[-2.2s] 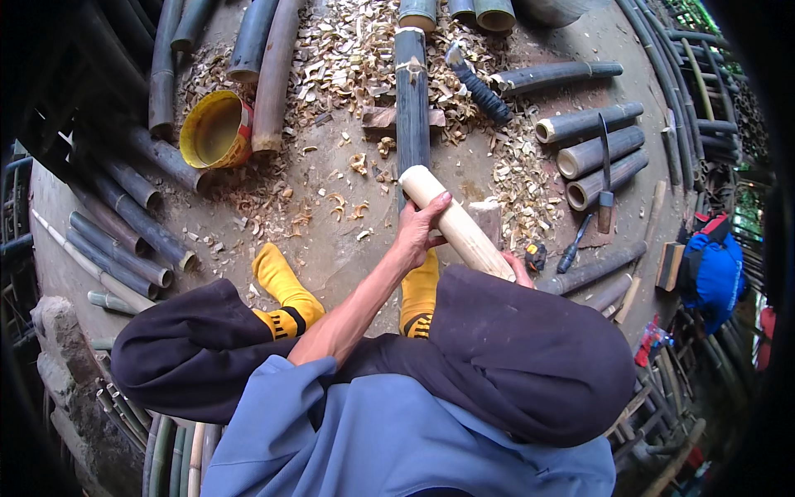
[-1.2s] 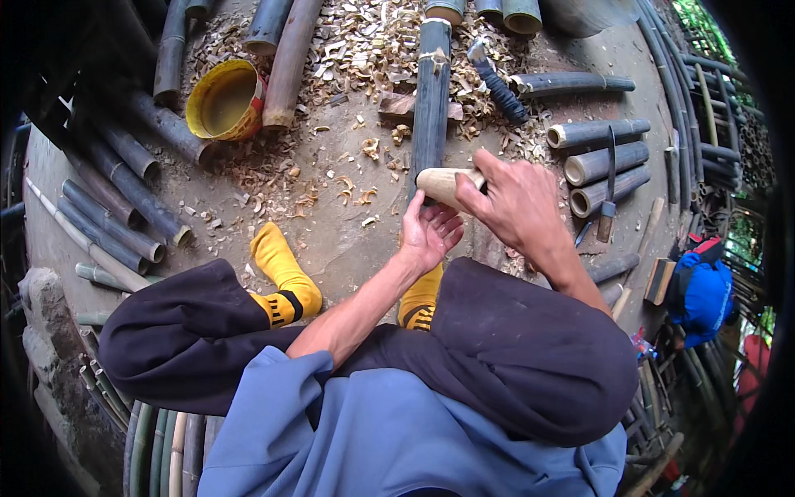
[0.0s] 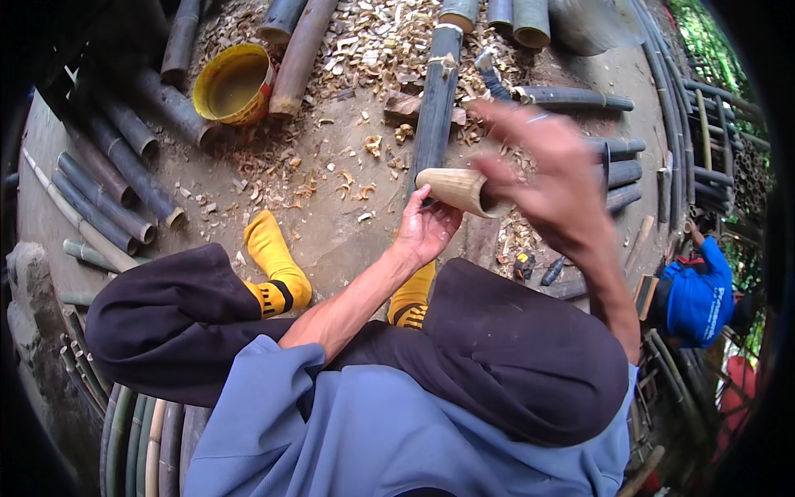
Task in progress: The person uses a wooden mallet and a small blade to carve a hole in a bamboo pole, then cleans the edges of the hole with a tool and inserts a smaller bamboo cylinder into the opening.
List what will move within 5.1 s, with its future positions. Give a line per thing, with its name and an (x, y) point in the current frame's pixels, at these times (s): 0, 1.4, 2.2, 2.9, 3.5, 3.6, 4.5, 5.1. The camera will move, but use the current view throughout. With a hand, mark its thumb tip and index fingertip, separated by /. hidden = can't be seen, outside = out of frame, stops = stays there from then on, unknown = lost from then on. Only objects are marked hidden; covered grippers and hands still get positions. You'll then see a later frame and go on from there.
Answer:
short pale peeled bamboo cylinder: (460, 190) (390, 193) (404, 202) (462, 213) (437, 184) (442, 184) (431, 207) (411, 222)
curved knife with black wrapped handle: (493, 80) (493, 80) (493, 80) (493, 80) (493, 80) (493, 80) (497, 92) (513, 217)
left hand: (425, 181)/(450, 190) (335, 134)/(396, 119) (431, 173)/(425, 148) (503, 249)/(509, 223) (512, 219)/(507, 183) (512, 216)/(508, 180) (489, 227)/(490, 200) (480, 218)/(469, 177)
right hand: (469, 169)/(486, 111) (437, 246)/(464, 204) (425, 262)/(414, 242) (435, 225)/(443, 202) (458, 186)/(451, 145) (458, 185)/(451, 141) (496, 112)/(509, 107) (498, 229)/(499, 215)

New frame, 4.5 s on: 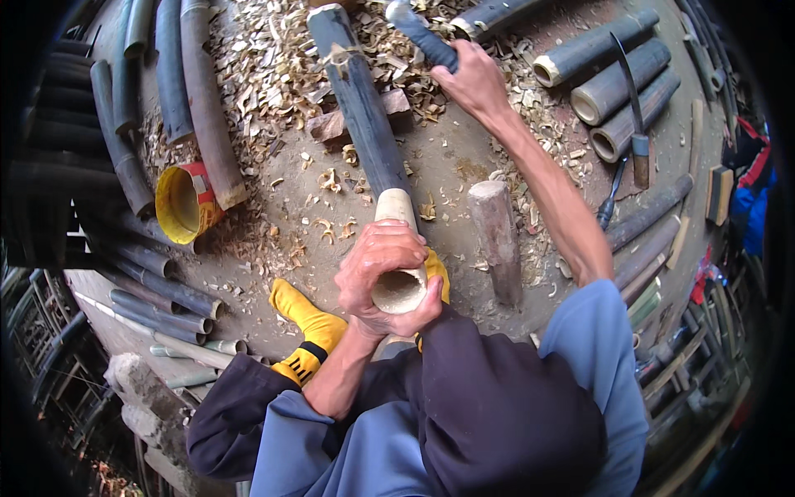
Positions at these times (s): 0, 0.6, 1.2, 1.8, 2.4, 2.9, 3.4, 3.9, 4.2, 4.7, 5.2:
short pale peeled bamboo cylinder: (396, 242) (373, 275) (271, 145) stops
curved knife with black wrapped handle: (429, 42) (501, 213) (441, 227) (440, 205) (449, 213) (445, 233) (430, 241) (413, 137) (451, 215) (329, 230) (368, 278)
left hand: (442, 276)/(421, 257) (385, 318)/(336, 296) (444, 211)/(448, 225) (414, 196)/(434, 189) (437, 200)/(458, 193) (435, 218)/(456, 226) (429, 216)/(437, 234) (387, 185)/(404, 168) (485, 268)/(474, 229) (303, 243)/(303, 220) (374, 304)/(362, 285)
right hand: (442, 67)/(457, 50) (489, 232)/(491, 205) (455, 247)/(448, 207) (443, 217)/(421, 185) (475, 209)/(451, 193) (456, 254)/(434, 222) (436, 257)/(433, 229) (421, 163)/(417, 158) (453, 230)/(458, 223) (342, 244)/(327, 216) (374, 274)/(365, 271)

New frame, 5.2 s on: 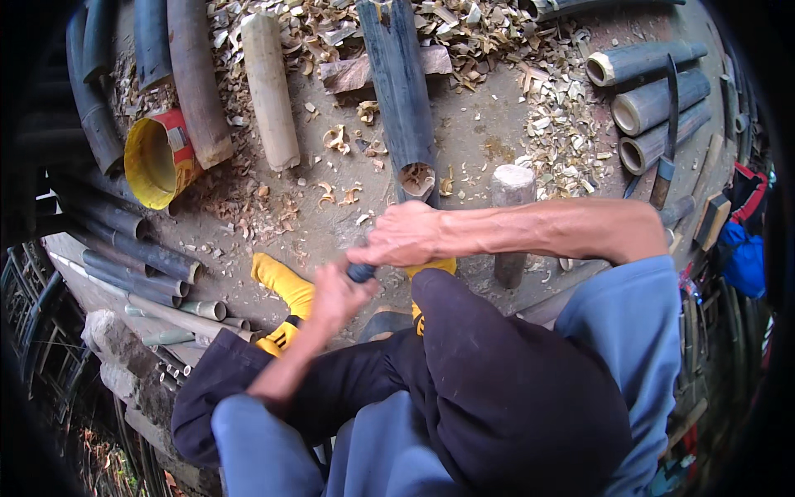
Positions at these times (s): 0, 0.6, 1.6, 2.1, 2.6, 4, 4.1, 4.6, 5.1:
short pale peeled bamboo cylinder: (268, 92) (268, 92) (268, 92) (298, 101) (392, 198) (410, 289) (432, 277) (398, 342) (198, 273)
curved knife with black wrapped handle: (373, 255) (333, 205) (412, 122) (494, 22) stops
left hand: (373, 281)/(361, 257) (305, 217)/(302, 200) (395, 238)/(370, 191) (323, 127)/(305, 100) (390, 125)/(390, 105) (508, 231)/(496, 193) (501, 232)/(490, 192) (507, 243)/(505, 211) (386, 129)/(271, 70)
right hand: (379, 251)/(369, 246) (350, 207)/(324, 192) (412, 194)/(414, 120) (426, 142)/(444, 84) (412, 264)/(416, 205) (530, 309)/(557, 198) (503, 278)/(508, 187) (461, 242)/(453, 234) (549, 219)/(579, 194)

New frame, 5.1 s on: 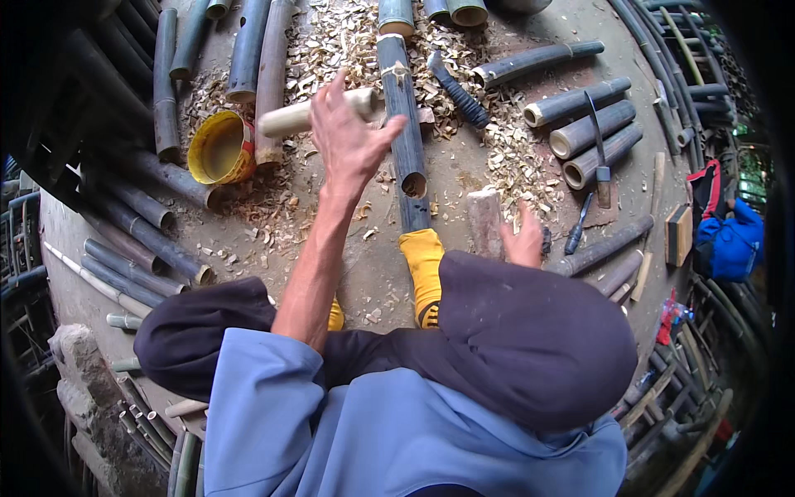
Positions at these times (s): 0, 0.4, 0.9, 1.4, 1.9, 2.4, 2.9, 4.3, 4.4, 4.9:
short pale peeled bamboo cylinder: (317, 113) (293, 103) stops
dark blue-grey bamboo pole with hole: (405, 143) (406, 166) (440, 188) (470, 204) (484, 244) (464, 169) (434, 225) (274, 38) stops
brown bamboo pole with hole: (272, 72) (272, 72) (272, 72) (272, 72) (272, 72) (272, 72) (272, 72) (262, 60) (262, 60) (327, 123)
left hand: (396, 126)/(345, 86) (423, 205)/(387, 202) (420, 159)/(459, 163) (412, 147)/(477, 142) (442, 135)/(487, 126) (498, 162)/(447, 48) (386, 121)/(428, 123) (270, 144)/(273, 153) (269, 143)/(275, 150) (300, 187)/(312, 185)
right hand: (508, 215)/(525, 193) (574, 304)/(590, 281) (568, 277)/(579, 268) (589, 410)/(629, 325) (489, 407)/(537, 370) (437, 326)/(470, 289) (468, 362)/(521, 343) (363, 179)/(367, 167) (344, 161)/(343, 161) (347, 229)/(359, 185)

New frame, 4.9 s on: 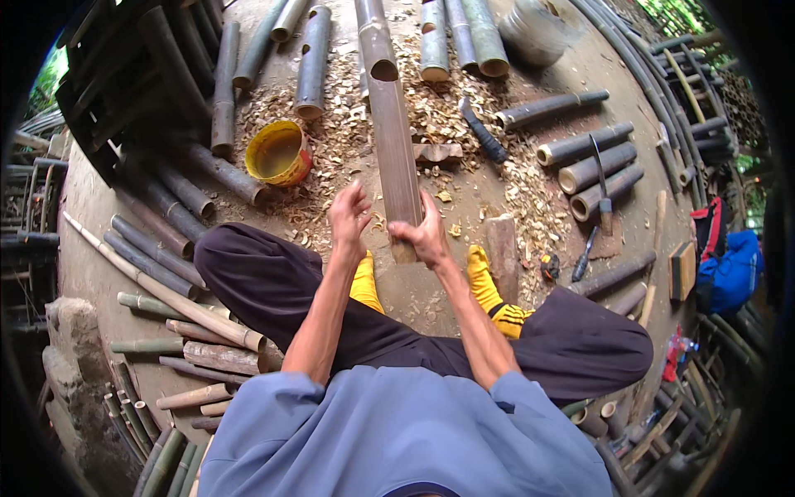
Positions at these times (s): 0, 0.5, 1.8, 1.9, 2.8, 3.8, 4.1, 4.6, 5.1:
brown bamboo pole with hole: (391, 130) (451, 178) (515, 153) (513, 150) (535, 129) (482, 135) (483, 140) (505, 141) (487, 155)
left hand: (353, 187)/(361, 190) (454, 238)/(437, 226) (471, 204)/(490, 196) (467, 203)/(484, 195) (469, 199)/(492, 200) (496, 197)/(480, 148) (499, 202)/(475, 148) (504, 226)/(501, 162) (496, 195)/(499, 153)
right hand: (391, 225)/(402, 194) (424, 291)/(447, 284) (611, 280)/(614, 199) (614, 273)/(612, 190) (597, 225)/(606, 172) (461, 299)/(494, 273) (467, 310)/(498, 282) (469, 304)/(506, 284) (487, 330)/(534, 292)

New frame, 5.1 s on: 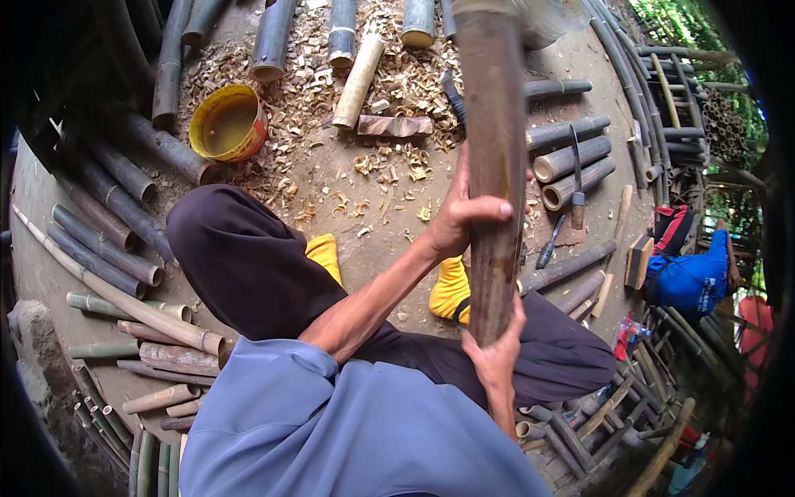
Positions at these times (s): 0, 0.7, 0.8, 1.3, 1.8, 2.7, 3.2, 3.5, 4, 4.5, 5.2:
short pale peeled bamboo cylinder: (358, 81) (358, 81) (358, 81) (358, 81) (358, 81) (361, 83) (348, 86) (355, 97) (419, 143) (431, 173) (467, 162)
brown bamboo pole with hole: (496, 155) (549, 170) (547, 178) (469, 192) (406, 155) (404, 133) (406, 128) (415, 123) (469, 100) stops
left hand: (507, 208)/(505, 151) (445, 173)/(456, 176) (448, 173)/(461, 178) (475, 185)/(481, 179) (426, 195)/(392, 172) (341, 128)/(314, 123) (317, 97)/(286, 85) (258, 90)/(252, 71) (325, 120)/(341, 96) (388, 148)/(381, 127) (473, 178)/(469, 151)
right hand: (467, 330)/(516, 294) (630, 303)/(668, 269) (609, 319)/(653, 277) (523, 351)/(538, 335) (474, 310)/(484, 289) (480, 247)/(482, 234) (410, 213)/(419, 204) (413, 205)/(430, 193) (442, 208)/(445, 181) (436, 241)/(447, 202) (514, 190)/(514, 182)

